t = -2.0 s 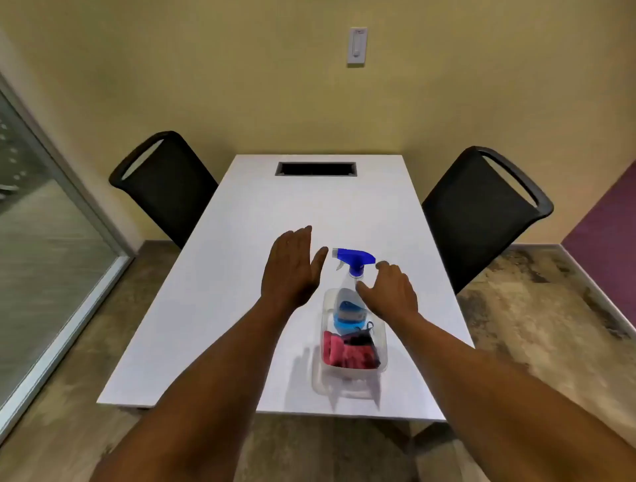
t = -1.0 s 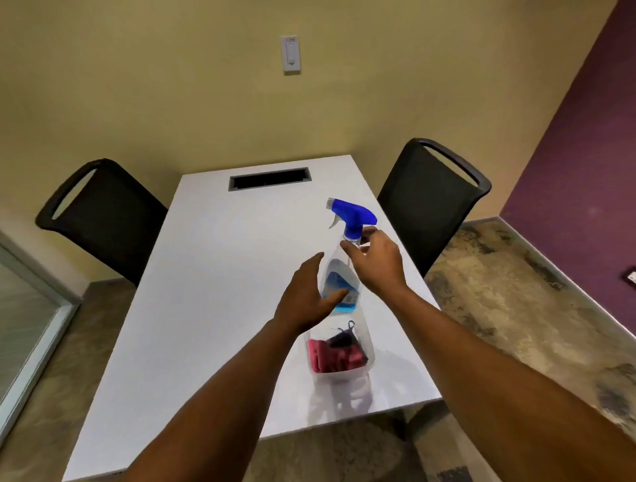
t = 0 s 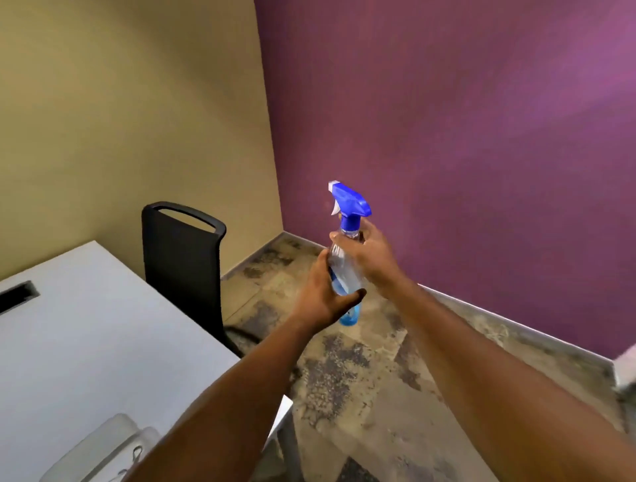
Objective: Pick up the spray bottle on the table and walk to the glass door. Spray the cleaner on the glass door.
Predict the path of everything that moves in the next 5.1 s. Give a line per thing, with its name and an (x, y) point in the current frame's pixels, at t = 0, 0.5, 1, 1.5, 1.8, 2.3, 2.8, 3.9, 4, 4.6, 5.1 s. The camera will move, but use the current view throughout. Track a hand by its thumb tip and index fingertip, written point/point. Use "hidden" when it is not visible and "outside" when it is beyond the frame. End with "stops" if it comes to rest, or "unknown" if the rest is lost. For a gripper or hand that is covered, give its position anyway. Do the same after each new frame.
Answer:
spray bottle with blue trigger head: (346, 258) (463, 232) (559, 204) outside outside outside outside outside outside outside outside
left hand: (366, 290)/(342, 251) (473, 266)/(457, 231) (558, 237)/(567, 202) outside outside outside outside outside outside outside outside
right hand: (331, 234)/(338, 235) (455, 215)/(458, 198) (560, 177)/(578, 164) outside outside outside outside outside outside outside outside

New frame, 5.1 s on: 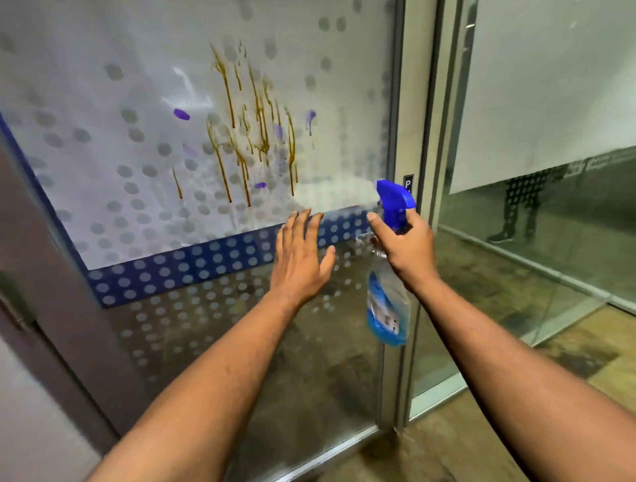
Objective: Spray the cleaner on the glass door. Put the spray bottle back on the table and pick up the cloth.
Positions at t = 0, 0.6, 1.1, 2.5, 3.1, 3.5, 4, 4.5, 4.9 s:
spray bottle with blue trigger head: (389, 268) (538, 296) outside outside hidden hidden hidden hidden hidden
left hand: (331, 246)/(316, 213) (533, 288)/(509, 248) outside outside unknown
right hand: (371, 212)/(379, 220) (535, 248)/(544, 258) outside unknown

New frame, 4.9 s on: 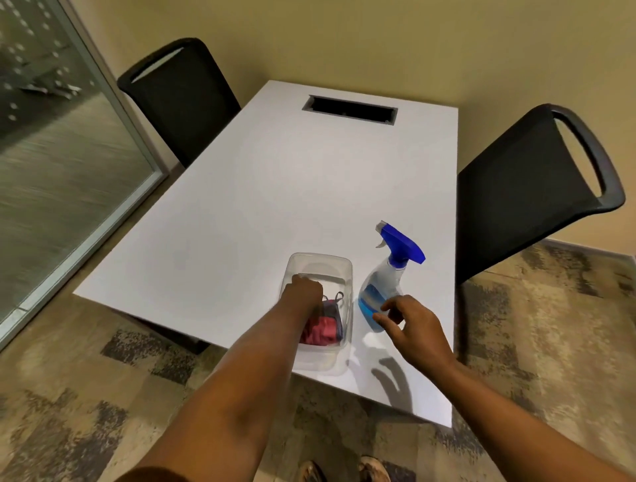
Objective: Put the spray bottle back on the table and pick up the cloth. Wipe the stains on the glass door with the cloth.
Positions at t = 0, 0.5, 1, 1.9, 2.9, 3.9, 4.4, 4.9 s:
pink cloth with dark trim: (322, 325) (325, 315) (311, 282) outside hidden hidden hidden hidden
left hand: (311, 306)/(308, 296) (320, 303)/(316, 298) (306, 274)/(295, 260) outside unknown
right hand: (374, 314)/(381, 307) (327, 356)/(318, 331) (317, 306)/(317, 298) (334, 437)/outside unknown

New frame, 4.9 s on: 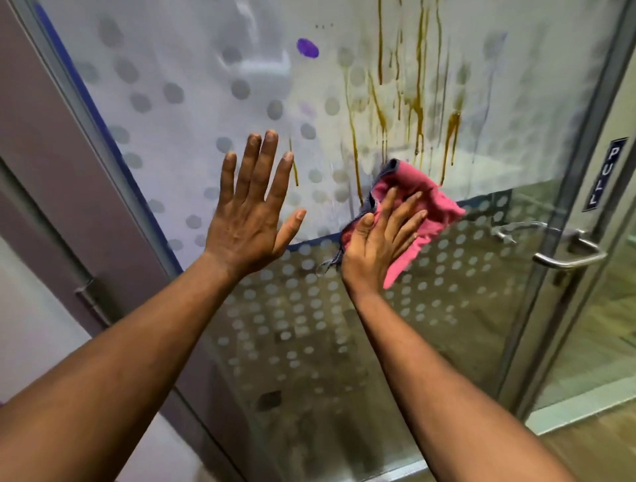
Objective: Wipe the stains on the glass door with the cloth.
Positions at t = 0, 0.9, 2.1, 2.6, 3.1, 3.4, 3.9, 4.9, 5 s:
pink cloth with dark trim: (404, 216) (342, 156) (478, 132) (445, 234) (421, 254) (425, 209) (415, 112) outside (335, 33)
left hand: (302, 202)/(283, 145) (311, 182)/(271, 115) (355, 176)/(335, 103) (354, 175)/(335, 104) (354, 175)/(336, 106) (353, 174)/(332, 104) (353, 172)/(328, 101) (287, 64)/outside (286, 60)/outside
right hand: (372, 211)/(395, 191) (296, 186)/(302, 137) (429, 130)/(459, 103) (418, 227)/(445, 213) (397, 246)/(426, 235) (388, 203)/(415, 186) (365, 126)/(391, 87) (302, 19)/outside (290, 70)/(295, 10)

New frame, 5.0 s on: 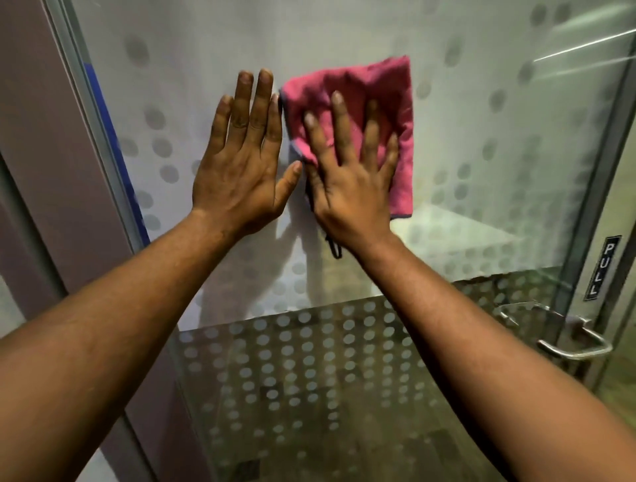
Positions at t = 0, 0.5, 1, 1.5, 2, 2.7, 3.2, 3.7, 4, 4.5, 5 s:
pink cloth with dark trim: (351, 134) (384, 127) (414, 158) (455, 69) (350, 156) (353, 159) (398, 75) (544, 140) (504, 202) (475, 91) (567, 148)
left hand: (306, 154)/(274, 80) (311, 166)/(276, 84) (312, 167)/(273, 83) (313, 166)/(274, 85) (314, 168)/(271, 83) (312, 168)/(273, 86) (373, 148)/(338, 59) (428, 163)/(409, 81) stops
right hand: (308, 160)/(317, 114) (339, 142)/(351, 93) (365, 161)/(399, 117) (404, 79)/(433, 30) (307, 179)/(314, 129) (308, 181)/(318, 132) (350, 93)/(366, 38) (500, 137)/(532, 107) (459, 195)/(498, 162) (432, 97)/(452, 48) (534, 140)/(578, 116)

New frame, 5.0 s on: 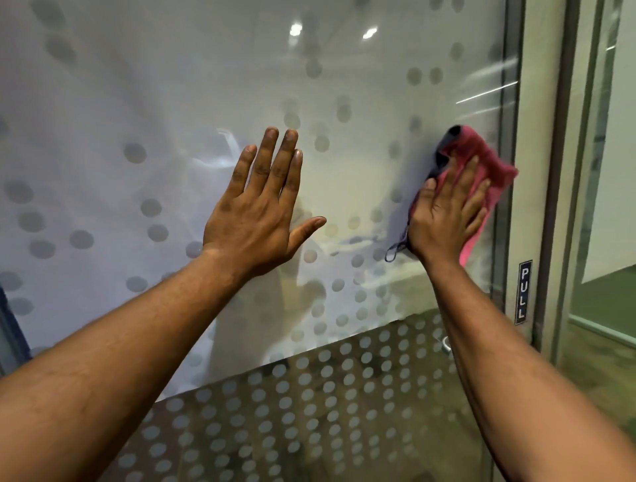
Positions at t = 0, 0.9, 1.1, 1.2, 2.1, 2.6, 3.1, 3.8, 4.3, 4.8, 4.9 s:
pink cloth with dark trim: (461, 189) (447, 183) (401, 152) (375, 140) (404, 132) (303, 148) (247, 267) (328, 225) (272, 320) (376, 288) (371, 283)
left hand: (326, 213)/(296, 140) (325, 213)/(298, 140) (325, 213)/(297, 140) (326, 213)/(297, 140) (310, 211)/(278, 134) (207, 226)/(169, 159) (199, 250)/(158, 177) (204, 255)/(163, 179) (206, 256)/(163, 179) (242, 266)/(207, 187) (274, 274)/(245, 198)
right hand: (432, 183)/(466, 160) (411, 177)/(439, 149) (358, 150)/(383, 114) (332, 142)/(349, 99) (365, 134)/(386, 95) (255, 159)/(269, 113) (203, 284)/(211, 237) (282, 225)/(305, 188) (232, 333)/(243, 292) (341, 283)/(369, 258) (333, 281)/(360, 252)

